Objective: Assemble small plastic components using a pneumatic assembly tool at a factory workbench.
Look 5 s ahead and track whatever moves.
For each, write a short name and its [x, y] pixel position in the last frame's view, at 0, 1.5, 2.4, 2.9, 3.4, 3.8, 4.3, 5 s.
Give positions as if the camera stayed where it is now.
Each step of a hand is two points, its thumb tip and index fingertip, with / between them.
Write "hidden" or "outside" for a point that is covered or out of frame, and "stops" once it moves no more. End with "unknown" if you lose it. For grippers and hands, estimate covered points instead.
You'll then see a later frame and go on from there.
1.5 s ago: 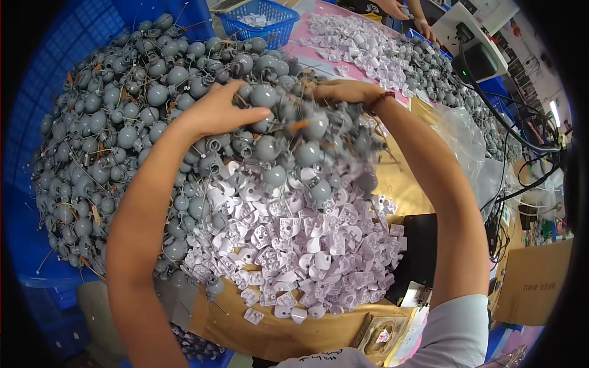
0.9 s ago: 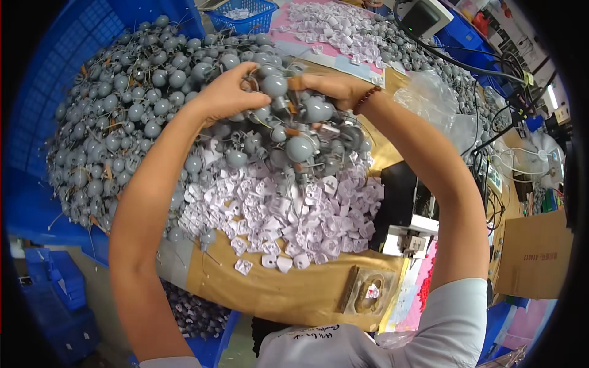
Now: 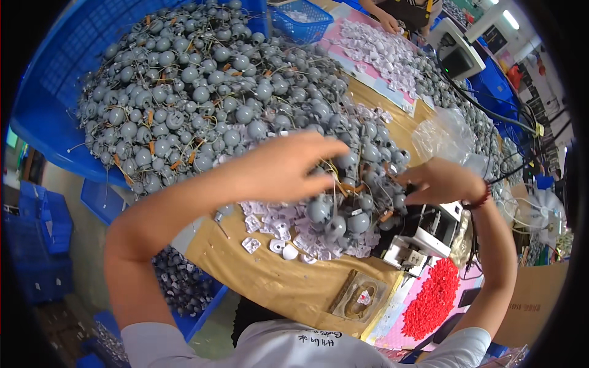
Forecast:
bunch of gray wired plastic parts: [357, 189] [333, 218] stops
bunch of gray wired plastic parts: [294, 87] [297, 100] [348, 150] [328, 157] stops
bunch of gray wired plastic parts: hidden hidden hidden [240, 95] [242, 92] [238, 99] [282, 66] [362, 148]
left hand: [325, 183]/[342, 151] [290, 67]/[294, 76] [323, 205]/[321, 185] [231, 144]/[233, 127] [246, 111]/[222, 110] [227, 87]/[235, 91] [295, 46]/[311, 47] [311, 144]/[317, 114]
right hand: [407, 205]/[402, 185] [301, 54]/[285, 62] [384, 217]/[371, 186] [339, 75]/[335, 71] [242, 70]/[253, 66] [226, 83]/[231, 90] [304, 37]/[286, 48] [356, 179]/[367, 141]

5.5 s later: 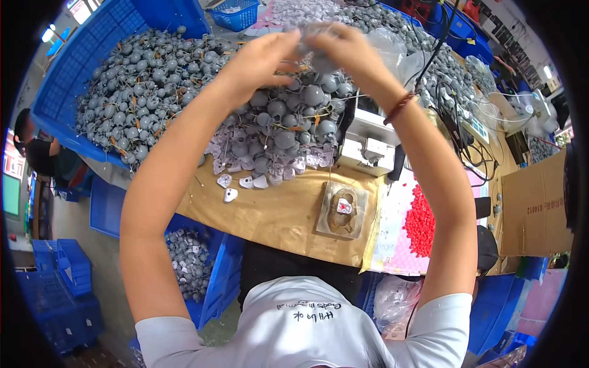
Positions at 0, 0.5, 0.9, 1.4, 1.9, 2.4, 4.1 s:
gray round plastic part with wires: [315, 44] [246, 27] [245, 24] [349, 91] [323, 221] [325, 225] [365, 196]
left hand: [302, 38]/[301, 45] [278, 24]/[270, 7] outside [375, 61]/[375, 72] [335, 223]/[334, 215] [326, 236]/[330, 230] [330, 223]/[341, 208]
right hand: [304, 40]/[304, 30] [331, 94]/[324, 75] [353, 105]/[343, 90] [396, 75]/[402, 33] [366, 230]/[361, 217] [350, 212]/[347, 206] [368, 203]/[368, 184]

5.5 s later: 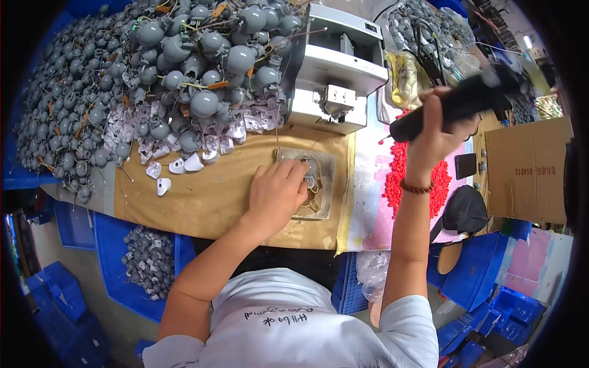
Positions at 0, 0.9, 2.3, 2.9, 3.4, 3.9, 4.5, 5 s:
gray round plastic part with wires: [308, 168] [310, 170] [304, 173] [312, 171] [312, 175] [231, 229] hidden hidden
black powered screwdriver: [451, 104] [402, 123] [388, 182] [412, 123] [379, 119] stops
small white plastic housing: [163, 187] [163, 187] [163, 187] [163, 187] [163, 187] [163, 187] [170, 199] [227, 193]
left hand: [302, 186]/[305, 169] [304, 187]/[305, 169] [301, 187]/[305, 168] [305, 187]/[305, 167] [303, 190]/[306, 174] [220, 234]/[229, 217] [175, 203]/[167, 193] [275, 205]/[277, 194]
right hand: [419, 93]/[452, 81] [326, 146]/[363, 88] [307, 184]/[331, 131] [380, 116]/[391, 99] [318, 168]/[319, 161] [365, 145]/[363, 139] [387, 153]/[380, 143] [364, 165]/[366, 160]

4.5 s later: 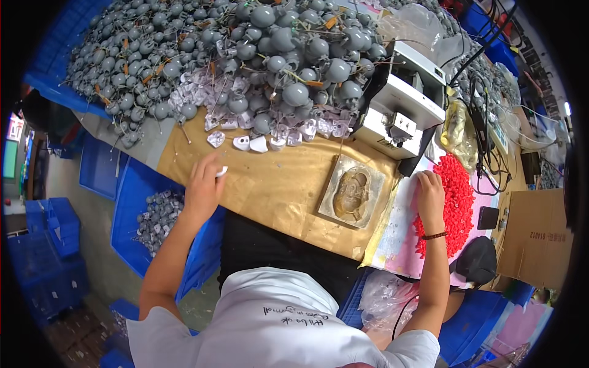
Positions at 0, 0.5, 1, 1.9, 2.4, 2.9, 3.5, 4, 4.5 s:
small white plastic housing: [222, 171] [284, 181] [355, 192] stops
gray round plastic part with wires: hidden hidden hidden hidden [350, 12] outside hidden hidden [278, 23]
left hand: [224, 177]/[220, 165] [324, 203]/[330, 193] [350, 197]/[358, 184] [350, 33]/[364, 13] [324, 10]/[355, 10] outside outside outside [254, 32]/[281, 30]
right hand: [424, 187]/[420, 176] [405, 189]/[408, 185] [364, 193]/[371, 189] [358, 199]/[364, 183] [403, 174]/[404, 166] [397, 173]/[396, 166] [392, 170]/[390, 163] [389, 168]/[387, 161] [356, 142]/[354, 128]

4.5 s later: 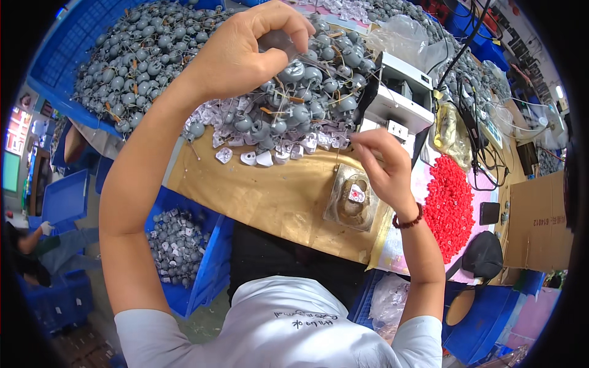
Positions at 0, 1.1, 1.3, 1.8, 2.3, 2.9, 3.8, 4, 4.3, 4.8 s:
gray round plastic part with wires: [277, 46] [322, 125] [312, 175] [327, 218] [332, 220] [320, 186] [377, 191] [362, 188] stops
left hand: [259, 56]/[282, 54] [312, 109]/[328, 113] [323, 180]/[336, 177] [323, 232]/[334, 228] [325, 234]/[337, 230] [342, 210]/[352, 192] [341, 208]/[354, 195] [339, 208]/[352, 196] [347, 203]/[356, 188] [353, 199]/[361, 183]
right hand: [352, 148]/[350, 136] [345, 158]/[330, 136] [371, 194]/[360, 183] [363, 204]/[356, 193] [365, 212]/[354, 193] [369, 212]/[363, 192] [376, 200]/[378, 175] [361, 200]/[365, 176] [359, 194]/[368, 174] [414, 138]/[427, 135]

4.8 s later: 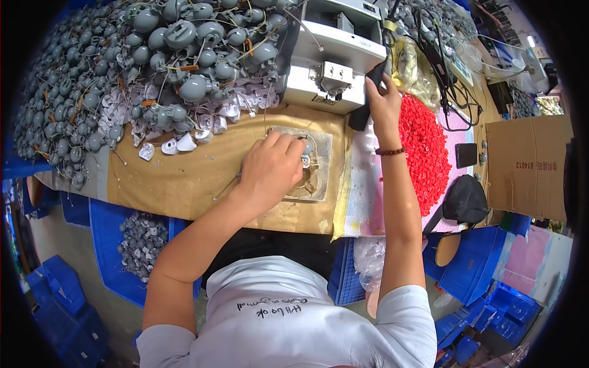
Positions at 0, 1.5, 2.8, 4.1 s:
black powered screwdriver: [368, 97] [395, 115] [366, 96] [366, 96]
small white plastic housing: [146, 152] [146, 152] [146, 152] [154, 165]
left hand: [297, 166]/[303, 146] [294, 164]/[298, 150] [296, 169]/[299, 152] [162, 171]/[155, 158]
right hand: [366, 80]/[383, 75] [305, 140]/[339, 86] [312, 150]/[314, 140] [398, 132]/[397, 129]

